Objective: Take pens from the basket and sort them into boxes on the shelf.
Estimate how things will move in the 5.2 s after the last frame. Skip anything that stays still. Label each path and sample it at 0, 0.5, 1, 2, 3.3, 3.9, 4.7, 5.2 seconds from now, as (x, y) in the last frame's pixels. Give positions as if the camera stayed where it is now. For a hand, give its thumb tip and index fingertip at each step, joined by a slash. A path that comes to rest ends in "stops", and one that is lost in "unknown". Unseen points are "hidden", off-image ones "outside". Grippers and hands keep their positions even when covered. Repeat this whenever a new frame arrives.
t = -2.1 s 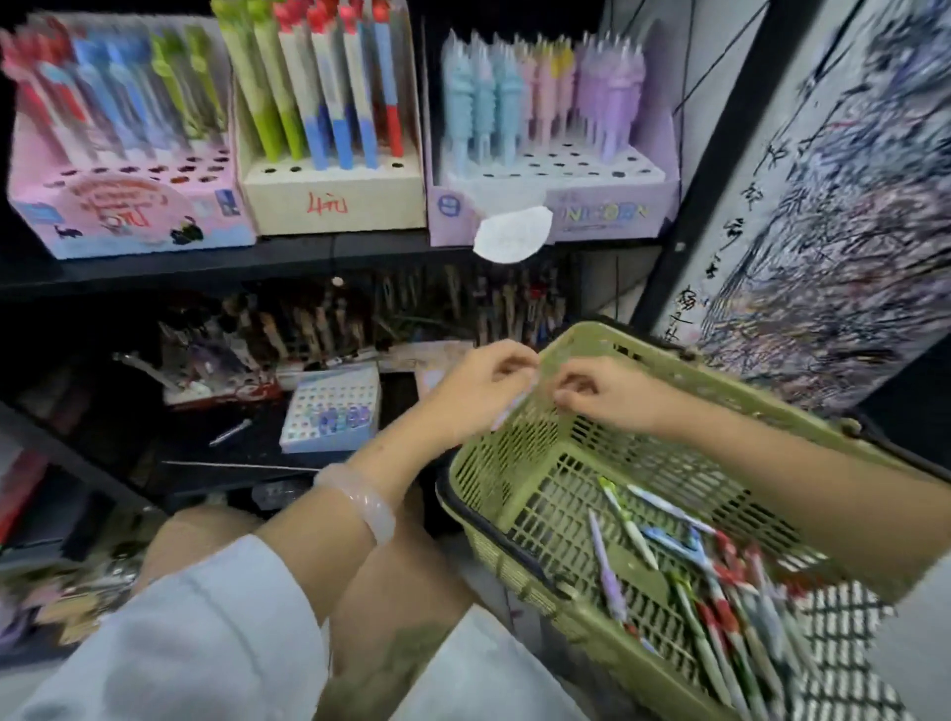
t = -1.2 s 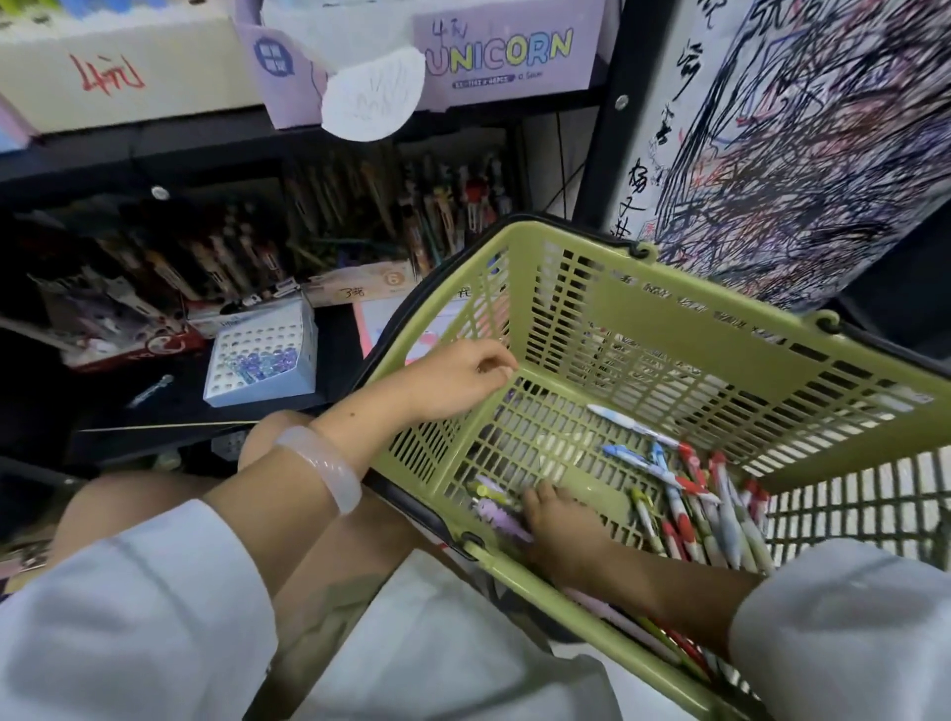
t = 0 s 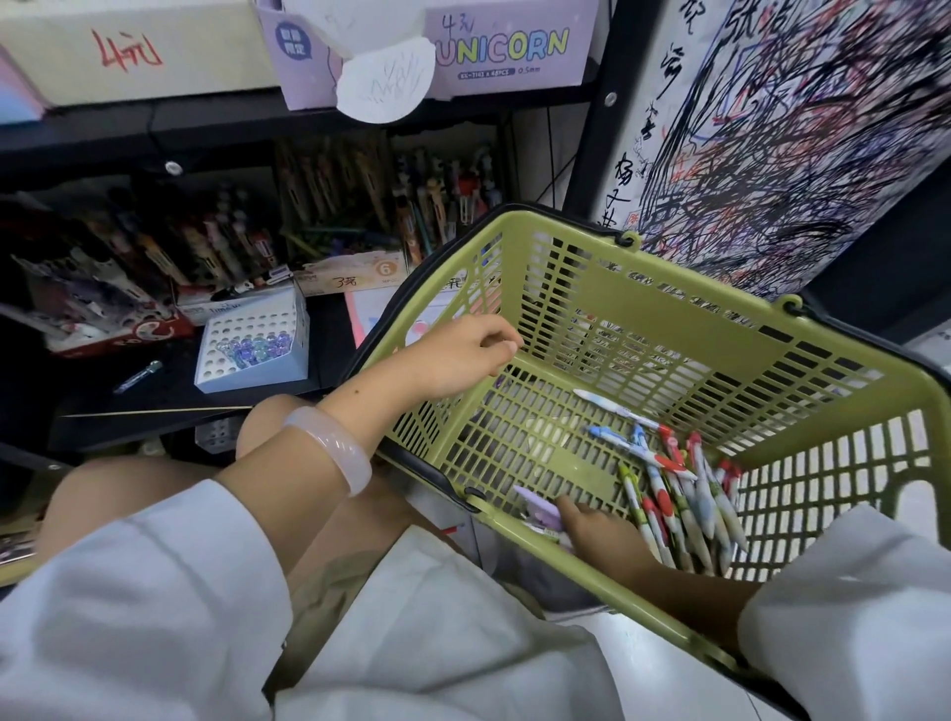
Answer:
green and white clip pen: (544, 528) (571, 330) (460, 144) outside hidden hidden hidden hidden
purple unicorn pen: (538, 505) (589, 333) (496, 148) outside outside outside outside outside
purple unicorn pen with blue top: hidden (552, 387) (416, 232) outside outside outside outside outside
pink unicorn pen: (566, 452) (564, 376) (443, 222) outside outside outside outside outside
lime green and cream pen: hidden (545, 462) (411, 357) outside outside outside (144, 95) (291, 100)
left hand: (517, 339)/(529, 345) (500, 328)/(502, 317) (474, 277)/(480, 275) outside outside outside outside outside
right hand: (540, 537)/(554, 514) (541, 383)/(558, 360) (430, 195)/(429, 183) outside outside outside outside outside

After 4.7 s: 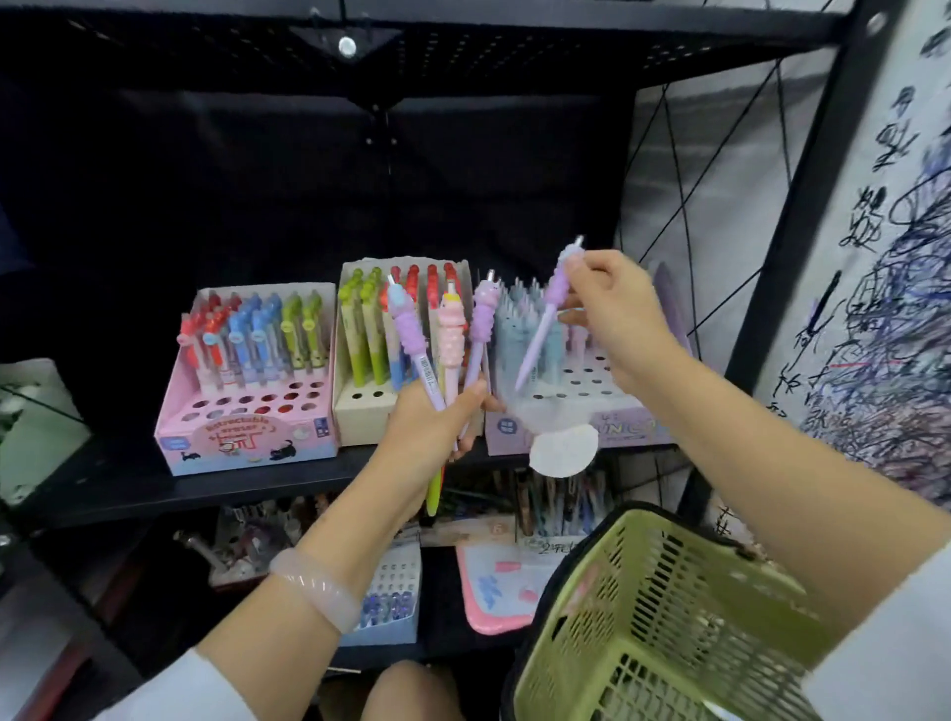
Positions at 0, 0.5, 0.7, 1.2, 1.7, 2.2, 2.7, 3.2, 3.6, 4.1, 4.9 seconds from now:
purple unicorn pen: (550, 309) (677, 308) (666, 322) (666, 336) (666, 336) hidden hidden hidden hidden hidden hidden
purple unicorn pen: (481, 327) (571, 339) (563, 340) (554, 343) (673, 306) (656, 343) (654, 347) stops
purple unicorn pen with blue top: (415, 342) (514, 341) (507, 343) (496, 349) (507, 352) (511, 348) (605, 280) (693, 319) (681, 337) (676, 342) (667, 352)
pink unicorn pen: (452, 342) (544, 350) (537, 352) (527, 356) (545, 358) (558, 364) (551, 383) (546, 378) (540, 380) (546, 378) (612, 299)
blue pen with red grip and top: hidden hidden hidden hidden hidden (537, 378) (535, 390) (528, 399) (521, 406) (523, 403) (502, 390)
lime green and cream pen: (437, 479) (518, 480) (513, 481) (506, 487) (521, 425) (517, 426) (513, 431) (516, 428) (507, 427) (509, 426) (492, 395)
left hand: (478, 377)/(492, 404) (566, 383)/(567, 415) (560, 384)/(563, 411) (553, 390)/(556, 421) (558, 385)/(559, 402) (558, 395)/(553, 411) (552, 405)/(550, 414) (540, 392)/(553, 400) (529, 391)/(547, 399) (533, 389)/(551, 394) (506, 366)/(508, 363)
right hand: (570, 257)/(559, 266) (675, 271)/(684, 267) (662, 294)/(672, 288) (661, 308)/(679, 297) (680, 260)/(682, 263) (648, 322)/(670, 299) (616, 239)/(614, 246) (687, 298)/(704, 286) (675, 319)/(694, 315) (558, 325)/(559, 324) (618, 264)/(633, 259)

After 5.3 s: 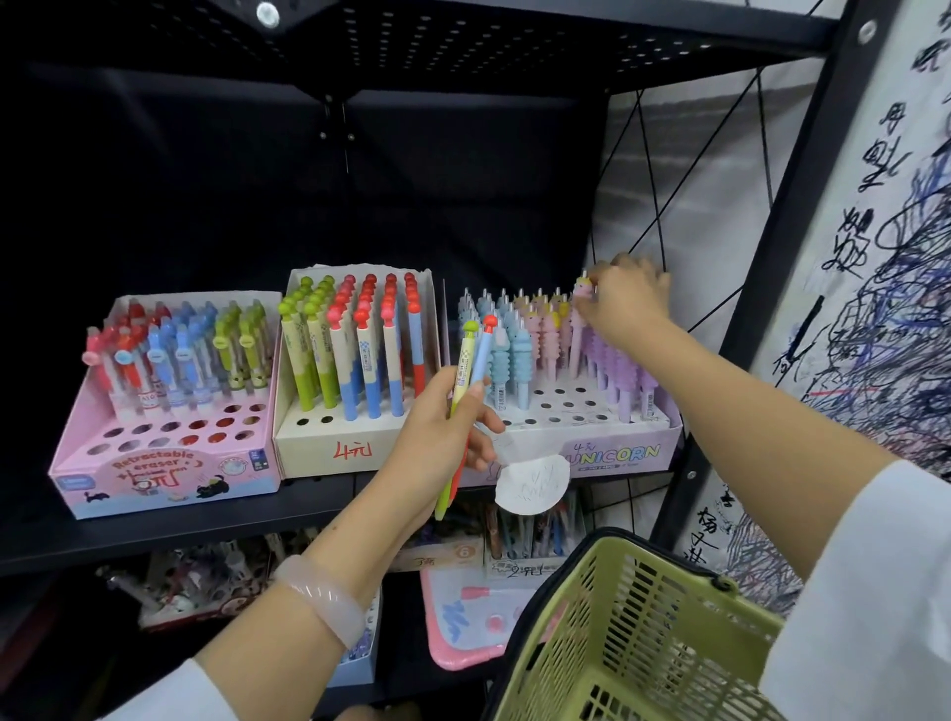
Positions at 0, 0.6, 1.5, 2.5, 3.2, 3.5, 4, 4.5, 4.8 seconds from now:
blue pen with red grip and top: (474, 394) (470, 389) (411, 399) hidden hidden hidden hidden hidden hidden
lime green and cream pen: (456, 416) (452, 414) (398, 414) (288, 423) (304, 334) (320, 349) stops
left hand: (480, 378)/(492, 381) (472, 379)/(487, 381) (412, 369)/(431, 372) (289, 402)/(294, 408) (201, 428)/(205, 397) (204, 436)/(204, 409) (506, 540)/(527, 527) (662, 709)/(658, 698) outside/(660, 717)
right hand: (579, 292)/(595, 280) (594, 305)/(570, 287) (406, 340)/(411, 357) (287, 351)/(300, 365) (285, 311)/(301, 316) (291, 354)/(308, 357) (536, 535)/(535, 549) outside outside

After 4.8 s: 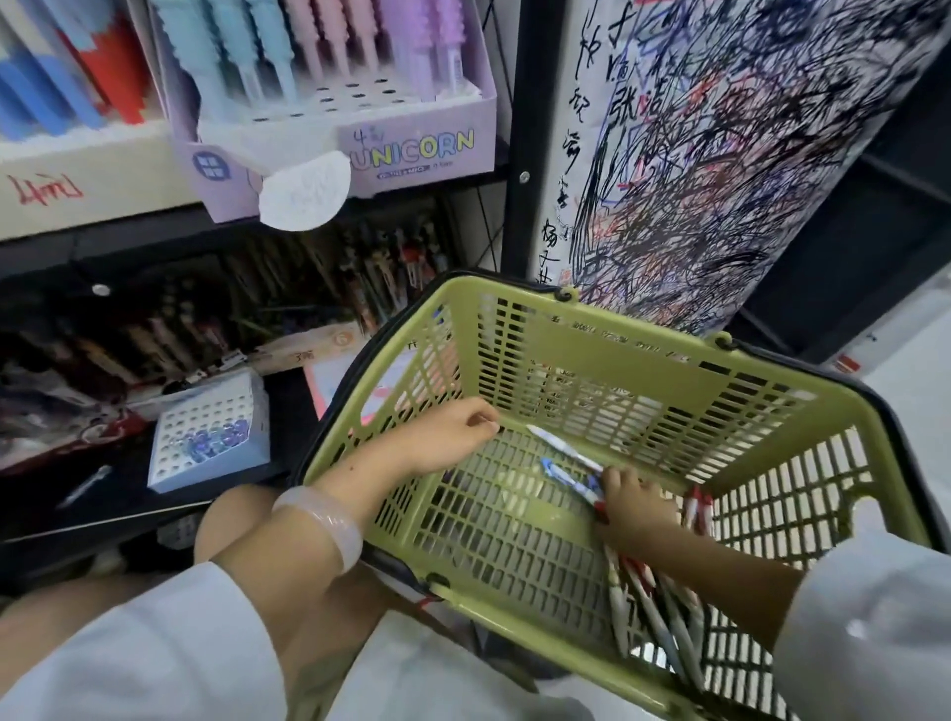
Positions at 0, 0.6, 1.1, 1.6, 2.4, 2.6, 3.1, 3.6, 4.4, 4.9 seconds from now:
blue clip pen with red and white grip: (572, 482) (569, 442) (449, 302) (265, 214) outside outside outside outside hidden hidden
red and white clip pen: hidden hidden hidden (226, 253) outside outside outside outside outside outside
green and white clip pen: hidden hidden (418, 352) (193, 272) outside outside outside outside outside outside
green and white clip pen: hidden hidden (417, 382) (209, 289) outside outside outside outside outside outside
blue clip pen with red and white grip: hidden (514, 463) (459, 435) (459, 435) (459, 435) (459, 435) hidden hidden hidden hidden
white and blue pen with red top: (566, 449) (538, 444) (549, 463) (549, 463) hidden hidden hidden hidden hidden hidden
left hand: (500, 419)/(505, 415) (496, 423)/(491, 431) (462, 364)/(471, 360) (289, 314)/(266, 311) outside outside outside outside outside outside
right hand: (594, 512)/(610, 472) (535, 458)/(551, 423) (412, 280)/(407, 261) (211, 143)/(239, 201) outside outside outside outside outside outside

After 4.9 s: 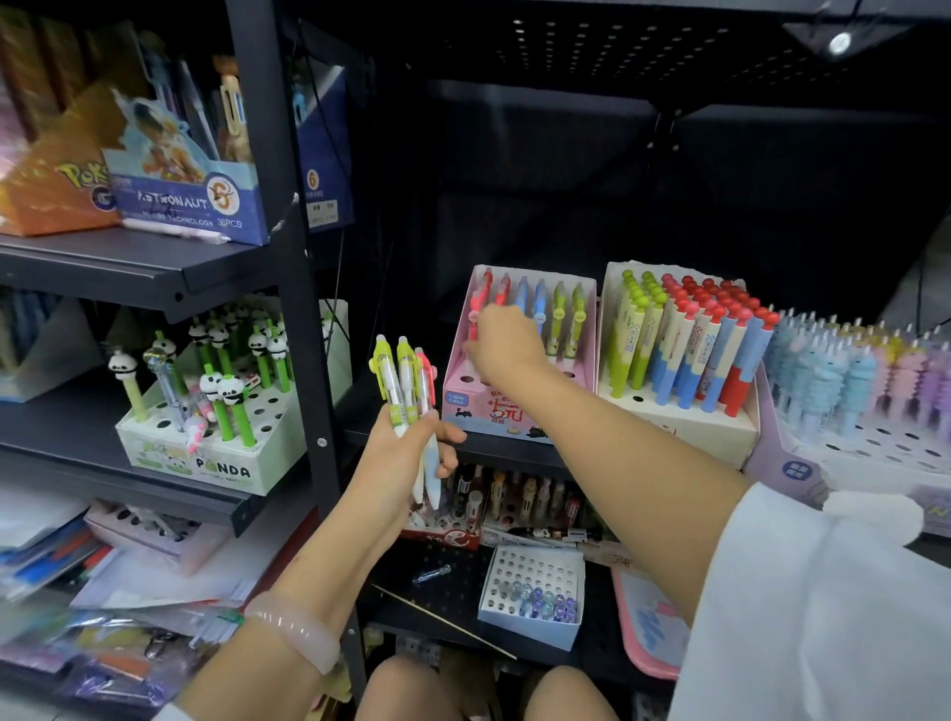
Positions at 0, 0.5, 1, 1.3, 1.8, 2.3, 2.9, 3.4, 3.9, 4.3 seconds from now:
red and white clip pen: (428, 424) (466, 373) (502, 322) (496, 330) stops
green and white clip pen: (409, 398) (427, 391) (415, 403) (431, 392) (472, 387) (561, 326) stops
green and white clip pen: (392, 401) (410, 402) (399, 410) (399, 407) (441, 396) (452, 400) (490, 387) (609, 317) (591, 326) (583, 327)
left hand: (433, 407)/(434, 401) (449, 391)/(468, 391) (432, 407)/(435, 408) (438, 399)/(455, 400) (475, 387)/(487, 395) (488, 410)/(466, 426) (488, 399)/(492, 408) (501, 389)/(505, 370) (501, 400)/(501, 368) (497, 407)/(503, 377)
right hand: (482, 333)/(483, 340) (471, 314)/(461, 318) (495, 283)/(502, 291) (481, 307)/(503, 290) (480, 351)/(458, 358) (562, 292)/(576, 299) (498, 332)/(497, 344) (617, 270)/(624, 272) (592, 290)/(602, 296) (584, 320)/(587, 333)

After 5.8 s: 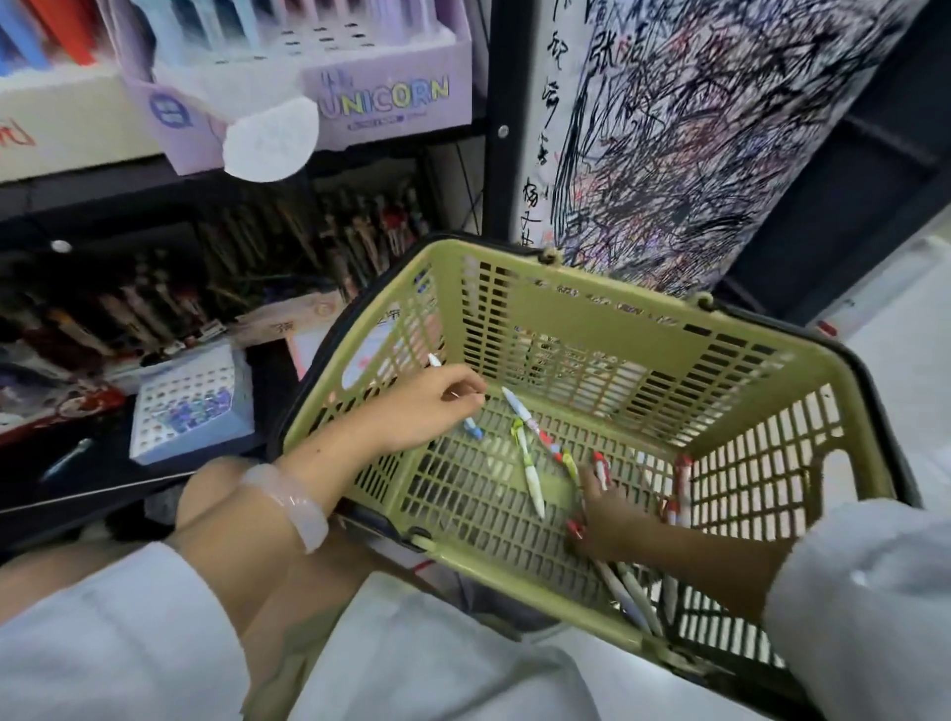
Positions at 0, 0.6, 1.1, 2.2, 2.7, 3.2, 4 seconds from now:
red clip pen with pale blue grip: (606, 491) (511, 458) (404, 430) outside outside outside outside
green and cream clip pen: hidden (526, 443) (391, 374) outside outside outside outside
bunch of green and red clip pens: (617, 572) (489, 360) (347, 309) outside outside outside outside
left hand: (484, 391)/(492, 386) (474, 364)/(485, 373) (349, 290)/(372, 299) outside outside outside outside
right hand: (579, 530)/(585, 453) (487, 396)/(483, 345) (347, 363)/(348, 284) outside outside outside outside

